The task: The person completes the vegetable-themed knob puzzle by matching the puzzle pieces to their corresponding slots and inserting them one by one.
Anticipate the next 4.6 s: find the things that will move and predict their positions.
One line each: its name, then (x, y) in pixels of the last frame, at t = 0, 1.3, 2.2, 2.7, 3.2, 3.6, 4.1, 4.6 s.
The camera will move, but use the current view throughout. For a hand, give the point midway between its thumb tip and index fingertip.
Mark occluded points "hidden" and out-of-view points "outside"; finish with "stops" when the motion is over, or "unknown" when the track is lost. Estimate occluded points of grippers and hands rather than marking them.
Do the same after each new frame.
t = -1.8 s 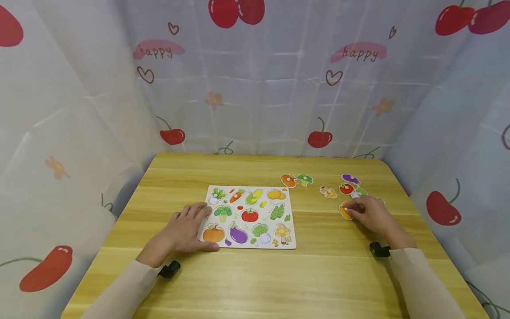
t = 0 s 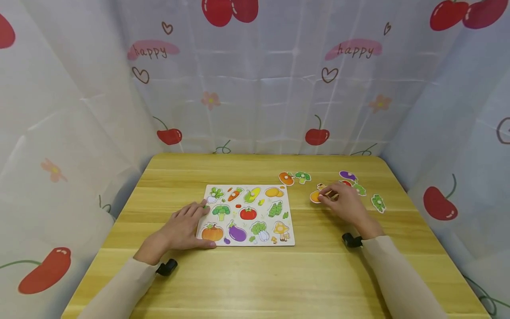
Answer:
orange-yellow potato puzzle piece: (319, 197) (283, 189) (274, 191) stops
right hand: (322, 197) (286, 189) (275, 190) stops

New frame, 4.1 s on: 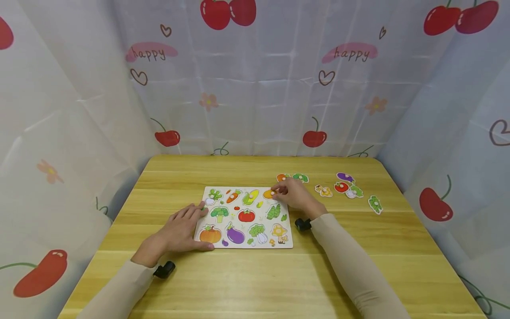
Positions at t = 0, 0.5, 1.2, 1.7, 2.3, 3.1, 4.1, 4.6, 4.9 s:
green broccoli puzzle piece: (300, 178) (300, 178) (300, 178) (300, 178) (299, 178) (300, 180) (291, 179) (277, 183) (268, 186)
right hand: (273, 194) (273, 194) (284, 186) (297, 178) (300, 178) (303, 179) (294, 179) (280, 184) (271, 188)

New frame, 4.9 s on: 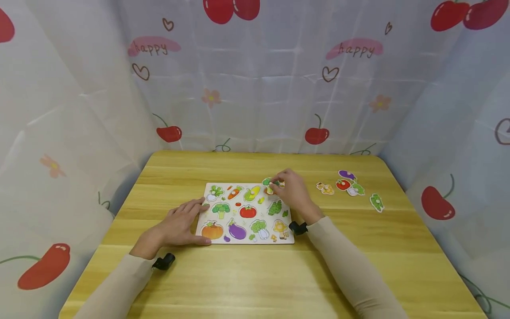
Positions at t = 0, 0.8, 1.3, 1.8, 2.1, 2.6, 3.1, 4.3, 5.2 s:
green broccoli puzzle piece: (270, 183) (247, 195) (234, 203) (223, 209) stops
right hand: (272, 185) (249, 197) (236, 203) (226, 208) (223, 209) (221, 209) (222, 210) (258, 200) (304, 187)

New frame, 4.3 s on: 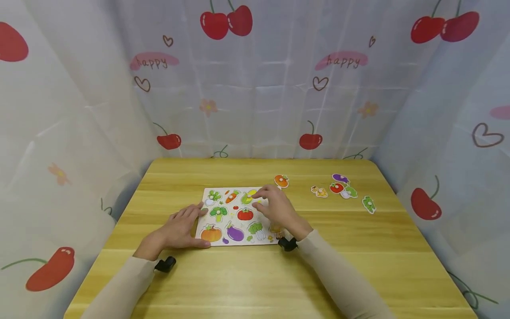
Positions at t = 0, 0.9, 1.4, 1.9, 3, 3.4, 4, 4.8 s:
red tomato puzzle piece: (337, 188) (337, 188) (337, 188) (336, 187) (333, 187) (328, 185) (313, 186) (289, 195)
right hand: (254, 202) (298, 190) (320, 186) (332, 186) (335, 185) (330, 183) (315, 185) (290, 194)

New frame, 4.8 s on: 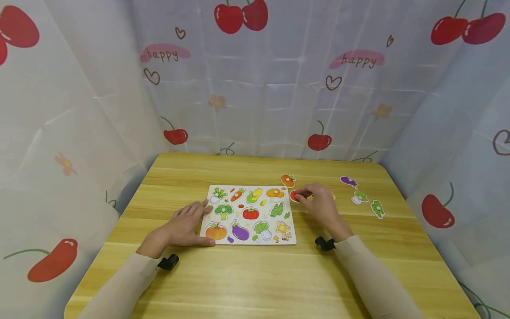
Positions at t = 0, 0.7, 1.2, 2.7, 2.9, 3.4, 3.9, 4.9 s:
red tomato puzzle piece: (297, 196) (275, 201) (260, 207) (250, 212) stops
right hand: (298, 195) (275, 201) (260, 206) (248, 213) (248, 213) (248, 213) (254, 210) (288, 199)

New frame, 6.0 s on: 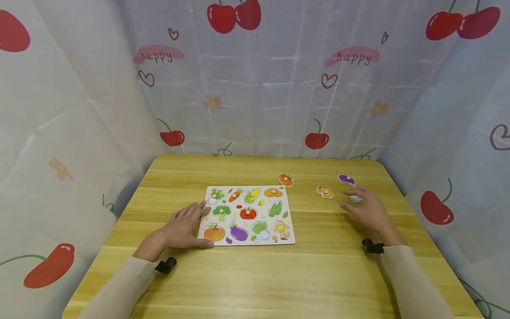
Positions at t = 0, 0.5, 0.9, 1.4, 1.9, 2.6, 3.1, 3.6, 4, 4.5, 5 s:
green pea pod puzzle piece: (376, 207) (376, 207) (370, 208) (354, 211) (346, 211) (342, 211) (338, 209) (332, 205) (325, 203) (310, 203) (295, 205)
right hand: (343, 199) (364, 205) (363, 209) (357, 210) (348, 212) (347, 211) (342, 208) (337, 205) (330, 204) (315, 204) (299, 204)

